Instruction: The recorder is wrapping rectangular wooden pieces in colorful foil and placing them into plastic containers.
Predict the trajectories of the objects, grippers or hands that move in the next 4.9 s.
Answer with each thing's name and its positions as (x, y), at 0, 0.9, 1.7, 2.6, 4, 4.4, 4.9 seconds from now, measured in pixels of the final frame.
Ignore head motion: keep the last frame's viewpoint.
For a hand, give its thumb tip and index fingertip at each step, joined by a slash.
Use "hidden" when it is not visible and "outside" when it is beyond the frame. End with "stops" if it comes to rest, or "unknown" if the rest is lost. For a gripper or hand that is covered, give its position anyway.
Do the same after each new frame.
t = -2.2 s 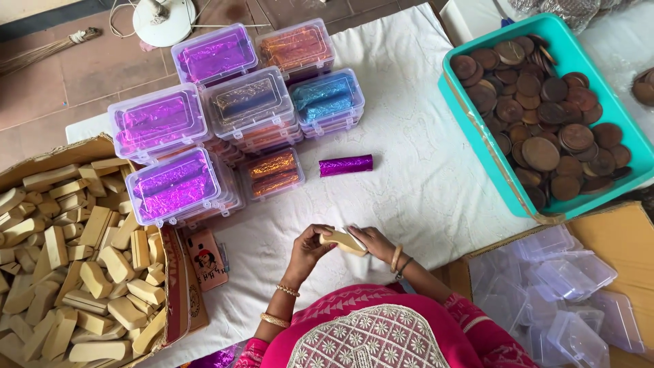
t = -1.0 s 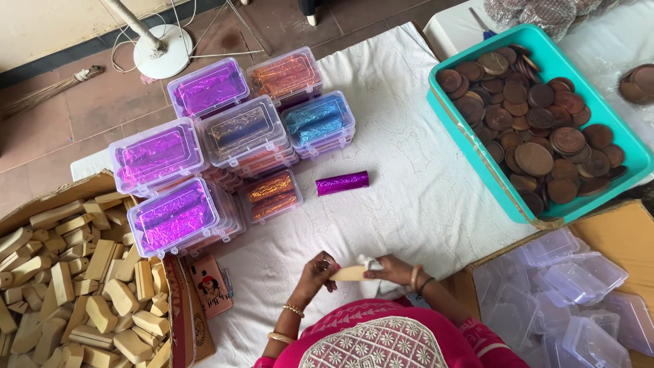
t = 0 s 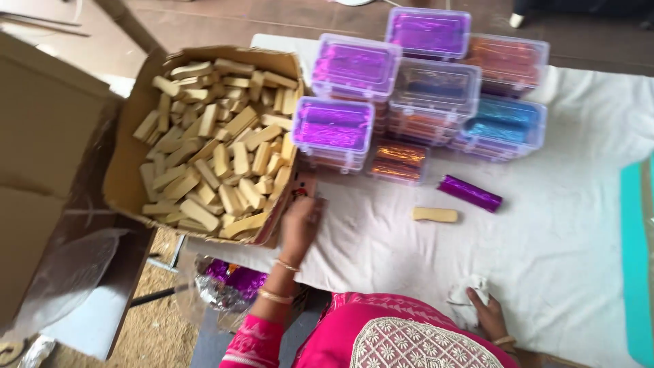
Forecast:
pale wooden block: hidden (262, 211) (383, 260) (411, 269) (440, 223) (443, 219) (442, 218)
small white wiping cloth: (468, 296) (453, 273) (392, 260) (436, 275) (483, 282) stops
left hand: (318, 210)/(319, 205) (233, 218)/(238, 213) (375, 259)/(378, 251) (413, 262)/(415, 250) (439, 236)/(446, 223) (444, 229)/(452, 213) (440, 231)/(449, 210)
right hand: (471, 290)/(467, 292) (457, 272)/(457, 265) (382, 262)/(395, 268) (427, 276)/(419, 281) (478, 284)/(486, 276) stops

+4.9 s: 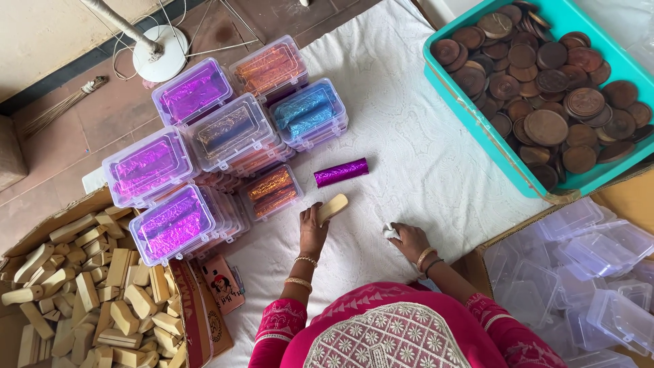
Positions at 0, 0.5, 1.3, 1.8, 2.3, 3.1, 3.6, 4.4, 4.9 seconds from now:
small white wiping cloth: (390, 232) (375, 243) (289, 291) hidden hidden hidden hidden (203, 275) (203, 275)
purple and silver foil sheet: hidden hidden hidden hidden hidden outside outside (332, 256) (337, 255)
left hand: (329, 222)/(321, 203) (340, 256)/(334, 239) (295, 293)/(290, 281) (222, 262)/(190, 256) (257, 332)/(249, 322) outside outside (342, 281)/(345, 269) (332, 274)/(340, 251)
right hand: (387, 237)/(391, 225) (371, 236)/(375, 230) (314, 277)/(310, 272) (321, 265)/(318, 265) (319, 261)/(318, 264) (316, 259)/(316, 262) (321, 259)/(320, 260) (353, 242)/(349, 244) (351, 219)/(345, 203)

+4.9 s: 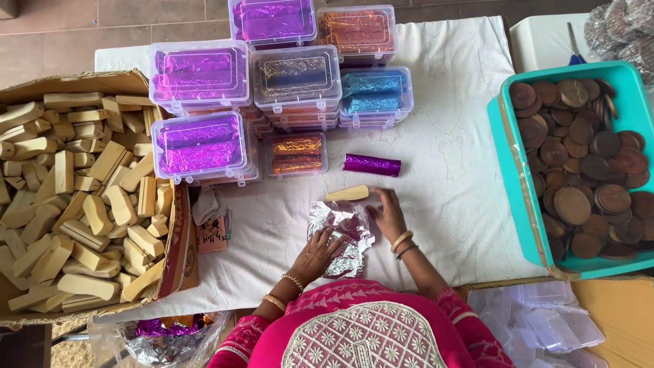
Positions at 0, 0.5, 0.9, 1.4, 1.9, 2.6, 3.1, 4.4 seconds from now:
pale wooden block: (347, 195) (346, 194) (397, 212) (353, 212) (340, 213) (342, 215) stops
pale wooden block: (347, 192) (346, 191) (400, 207) (356, 205) (342, 204) (342, 206) (343, 208) hidden
left hand: (329, 253)/(345, 234) (324, 249)/(343, 231) (333, 243)/(347, 220) (322, 228)/(320, 207) (323, 219)/(326, 198) (328, 223)/(328, 200) (324, 198)/(330, 184) (329, 223)/(330, 212)
right hand: (368, 209)/(369, 192) (368, 201)/(358, 186) (399, 224)/(410, 210) (360, 223)/(365, 210) (348, 220)/(350, 200) (354, 220)/(353, 199) (355, 221)/(353, 200) (360, 215)/(359, 212)

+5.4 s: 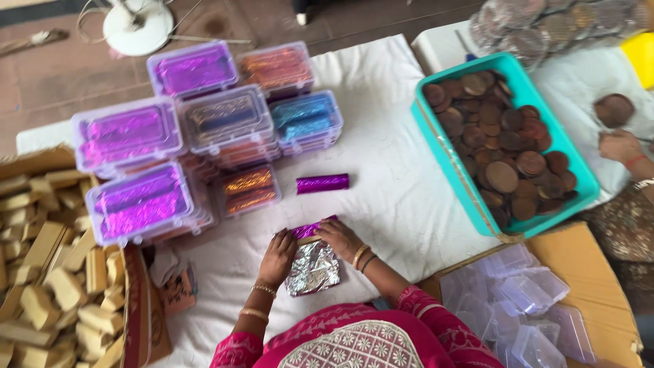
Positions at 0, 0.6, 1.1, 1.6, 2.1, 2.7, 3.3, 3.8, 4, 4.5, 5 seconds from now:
purple and silver foil sheet: (313, 259) (316, 260) (314, 261) (313, 258) (313, 254) (307, 240) (303, 231) (298, 232) (301, 232) (300, 229) (310, 232)
left hand: (295, 251)/(296, 238) (296, 250)/(297, 237) (284, 254)/(297, 236) (286, 253)/(297, 238) (286, 254)/(297, 238) (292, 258)/(295, 242) (289, 240)/(288, 235) (274, 236)/(270, 230) (283, 244)/(284, 235) (306, 246)/(307, 229) (304, 247)/(301, 228)
right hand: (332, 236)/(315, 229) (330, 238)/(318, 231) (331, 238)/(317, 230) (322, 278)/(320, 257) (331, 270)/(324, 260) (321, 231)/(322, 227) (320, 223)/(315, 218) (311, 222)/(314, 213) (311, 223)/(315, 212) (313, 217)/(314, 210) (318, 215)/(320, 210)

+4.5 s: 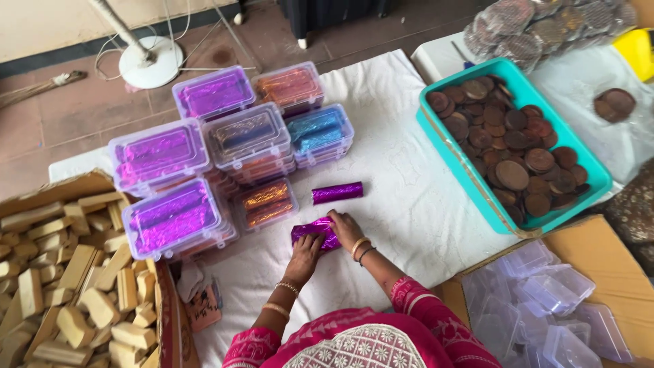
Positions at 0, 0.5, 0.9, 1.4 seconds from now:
right hand: (329, 222)/(329, 216) (333, 220)/(334, 216) (341, 220)/(339, 216) (319, 254)/(316, 231)

